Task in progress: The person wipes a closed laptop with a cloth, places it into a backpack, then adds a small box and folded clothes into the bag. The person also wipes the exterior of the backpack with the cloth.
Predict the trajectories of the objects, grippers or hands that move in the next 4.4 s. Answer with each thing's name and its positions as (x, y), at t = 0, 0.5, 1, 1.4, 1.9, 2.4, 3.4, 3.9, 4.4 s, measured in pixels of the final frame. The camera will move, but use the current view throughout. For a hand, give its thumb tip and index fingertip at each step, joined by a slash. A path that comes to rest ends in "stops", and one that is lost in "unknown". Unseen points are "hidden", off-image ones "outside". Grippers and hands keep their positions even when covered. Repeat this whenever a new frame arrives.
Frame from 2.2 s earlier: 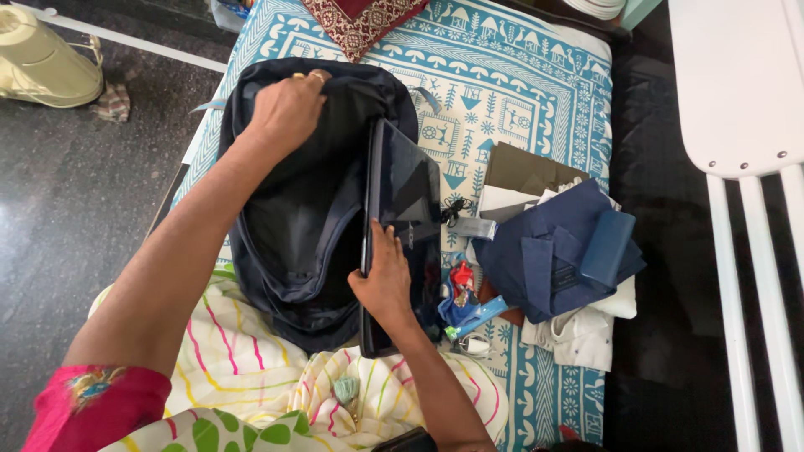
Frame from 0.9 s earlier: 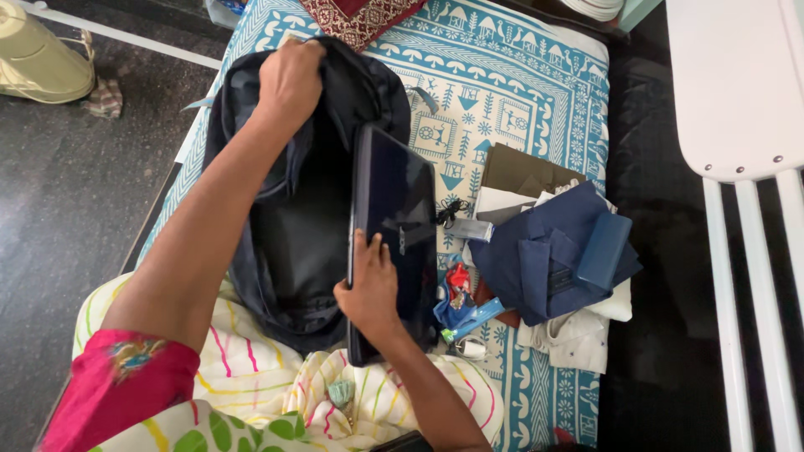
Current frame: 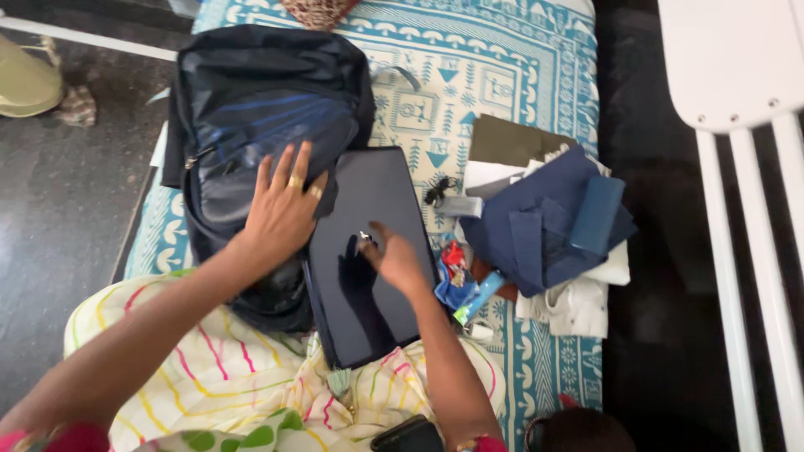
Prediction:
navy backpack: (266, 163) (263, 147) (260, 154) (259, 156) (265, 146) (278, 148) (283, 163) (319, 130) (310, 134)
dark Acer laptop: (368, 255) (367, 247) (366, 250) (361, 254) (342, 249) (341, 272) (333, 282) stops
left hand: (310, 211)/(322, 172) (315, 300)/(312, 289) (329, 266)/(329, 251) (344, 179)/(344, 159) (328, 108)/(357, 78) (380, 225)/(397, 214) (249, 231)/(239, 233) (282, 203)/(273, 200) (245, 232)/(238, 231)
right hand: (361, 244)/(373, 223) (405, 222)/(419, 216) (406, 216)/(413, 222) (406, 216)/(414, 227) (384, 222)/(389, 209) (370, 224)/(373, 212) (378, 232)/(373, 229) (408, 212)/(402, 212) (394, 229)/(399, 228)

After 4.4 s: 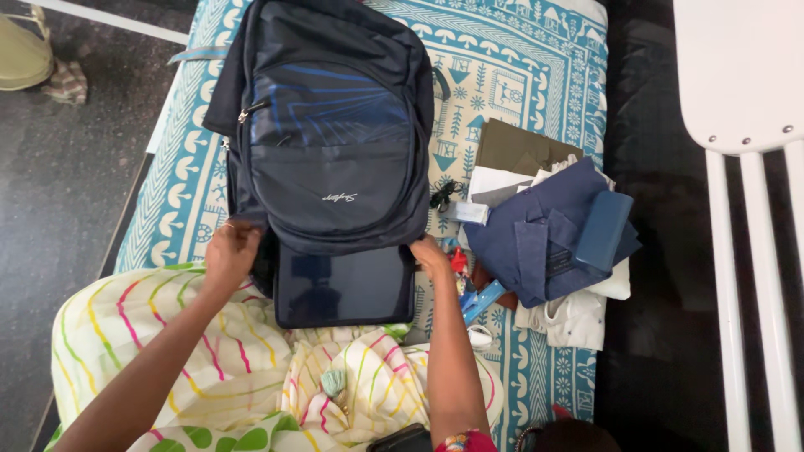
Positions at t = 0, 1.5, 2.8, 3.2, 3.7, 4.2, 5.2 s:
dark Acer laptop: (344, 284) (311, 275) hidden (329, 224) (324, 228) (310, 219) (322, 213)
left hand: (257, 232)/(249, 230) (233, 248)/(252, 256) (303, 220)/(320, 191) (263, 161)/(261, 129) (296, 187)/(293, 161) (280, 168)/(270, 141) (260, 165)/(243, 143)
right hand: (404, 235)/(408, 233) (304, 306)/(280, 269) (390, 246)/(402, 235) (372, 250)/(403, 219) (371, 248)/(383, 233) (356, 244)/(377, 212) (364, 236)/(382, 211)

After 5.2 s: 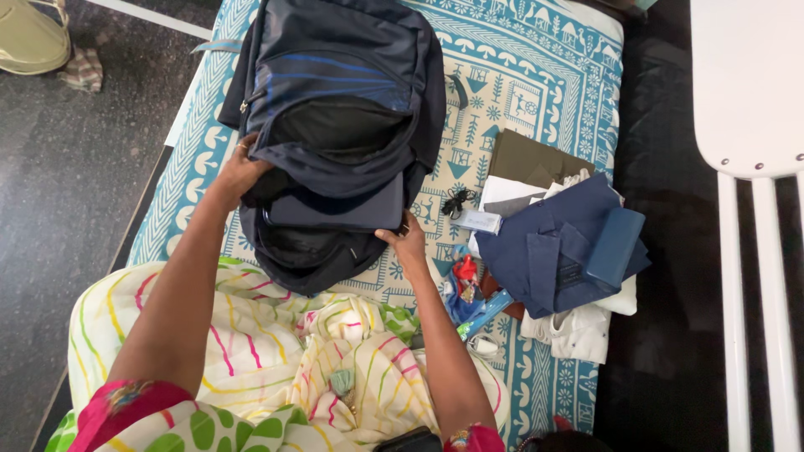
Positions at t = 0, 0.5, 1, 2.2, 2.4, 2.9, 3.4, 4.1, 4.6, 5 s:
dark Acer laptop: (337, 207) (339, 213) (356, 214) hidden hidden hidden hidden hidden hidden hidden
left hand: (278, 157)/(260, 134) (272, 173)/(256, 145) (278, 179)/(266, 163) (332, 224)/(360, 187) (322, 231)/(340, 187) (323, 205)/(330, 173) (303, 227)/(283, 171) (265, 225)/(258, 219) (268, 238)/(259, 218) (268, 219)/(263, 214)
right hand: (376, 233)/(395, 208) (410, 221)/(401, 214) (396, 232)/(401, 225) (384, 244)/(391, 250) (389, 249)/(396, 252) (415, 238)/(415, 211) (394, 236)/(411, 199) (416, 254)/(402, 244) (405, 255)/(413, 233) (400, 227)/(415, 210)

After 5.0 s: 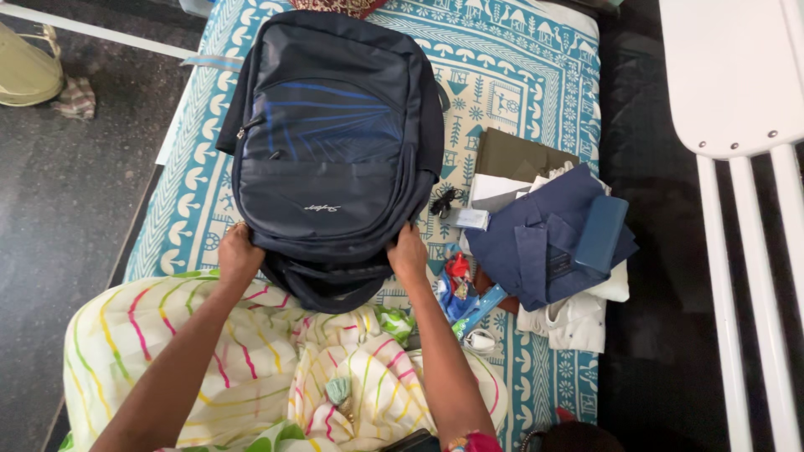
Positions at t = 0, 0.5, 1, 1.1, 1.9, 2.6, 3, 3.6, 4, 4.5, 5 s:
blue, red and white cloth: (456, 281) (456, 281) (456, 281) (456, 281) (437, 256) (386, 219) (438, 230) (460, 267) (457, 261) (431, 242) (386, 237)
small blue and white box: (466, 218) (466, 218) (466, 218) (466, 218) (466, 218) (466, 218) (466, 218) (461, 224) (444, 210) (377, 217) (383, 215)
left hand: (258, 236)/(253, 231) (255, 277)/(255, 260) (246, 273)/(242, 220) (292, 291)/(309, 240) (291, 185)/(281, 178) (331, 282)/(348, 247) (336, 282)/(344, 245) (337, 278)/(339, 243) (354, 241)/(354, 220) (354, 217)/(357, 211) (355, 222)/(359, 218)
right hand: (389, 237)/(402, 220) (411, 239)/(412, 230) (408, 236)/(424, 214) (399, 236)/(411, 213) (448, 248)/(453, 238) (371, 241)/(362, 225) (454, 213)/(457, 217) (461, 234)/(477, 223) (460, 233)/(464, 210) (444, 208)/(448, 215) (353, 232)/(364, 220)

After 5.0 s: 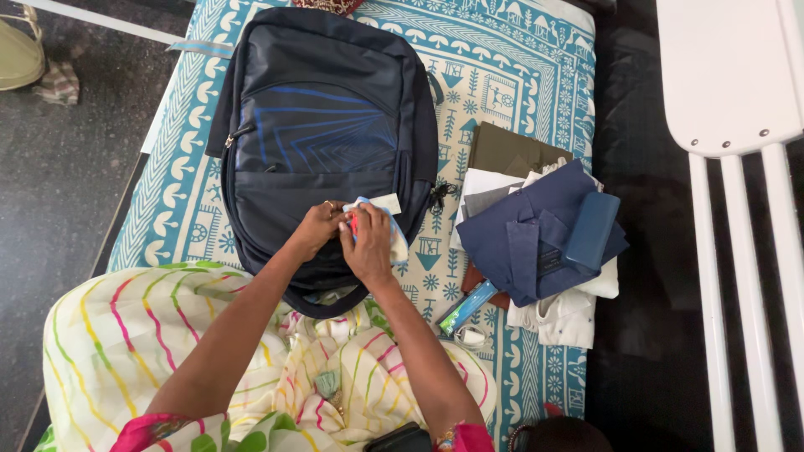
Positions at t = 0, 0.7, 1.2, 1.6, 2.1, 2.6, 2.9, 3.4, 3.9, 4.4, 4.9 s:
blue, red and white cloth: (381, 229) (369, 206) (393, 252) (415, 252) (366, 239) (403, 213) (453, 264) (462, 286) stops
small blue and white box: (377, 206) (374, 209) (376, 215) (376, 223) (379, 226) (372, 220) (376, 223) (403, 196) (439, 196) (396, 204) (364, 213)
left hand: (348, 213)/(353, 209) (350, 227)/(356, 211) (354, 230)/(360, 211) (357, 242)/(356, 210) (359, 244)/(359, 215) (356, 231)/(358, 206) (356, 223)/(356, 201) (376, 197)/(373, 173) (342, 244)/(346, 228) (339, 172)/(346, 156) (307, 194)/(322, 173)
right hand: (346, 223)/(358, 210) (360, 219)/(363, 205) (394, 225)/(399, 212) (409, 222)/(422, 214) (361, 228)/(367, 217) (398, 213)/(398, 201) (409, 233)/(410, 220) (398, 217)/(408, 203) (432, 209)/(435, 203) (394, 219)/(400, 214) (365, 235)/(381, 202)

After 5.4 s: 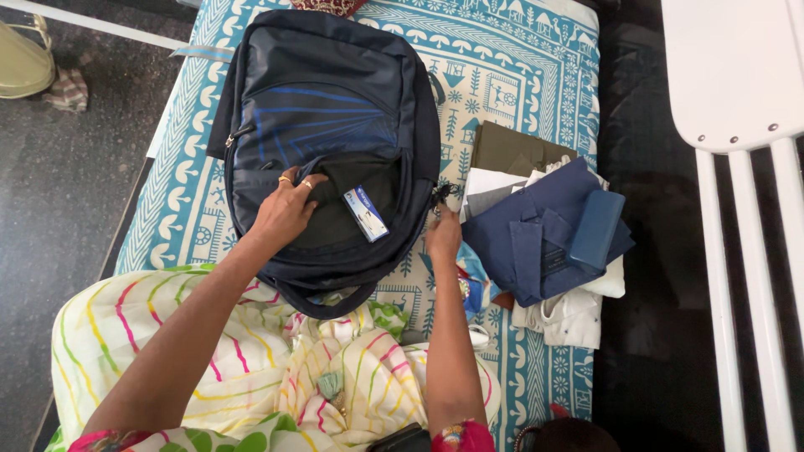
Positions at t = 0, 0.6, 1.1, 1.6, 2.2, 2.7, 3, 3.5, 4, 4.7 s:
small blue and white box: (366, 213) (362, 213) (374, 191) (369, 191) (375, 203) (374, 203) (375, 205) (456, 207) (450, 214) (448, 219)
left hand: (313, 204)/(323, 176) (307, 203)/(331, 182) (308, 211)/(341, 190) (301, 201)/(325, 182) (304, 205)/(317, 187) (304, 204)/(315, 187) (306, 207)/(320, 189) (311, 223)/(335, 208) (318, 252)/(348, 241) (320, 256)/(345, 246)
right hand: (438, 220)/(439, 203) (369, 234)/(371, 211) (371, 215)/(370, 187) (355, 205)/(372, 185) (372, 231)/(382, 213) (375, 224)/(388, 205) (374, 222)/(389, 196) (449, 218)/(463, 217) (442, 225)/(448, 222) (564, 250)/(613, 261)

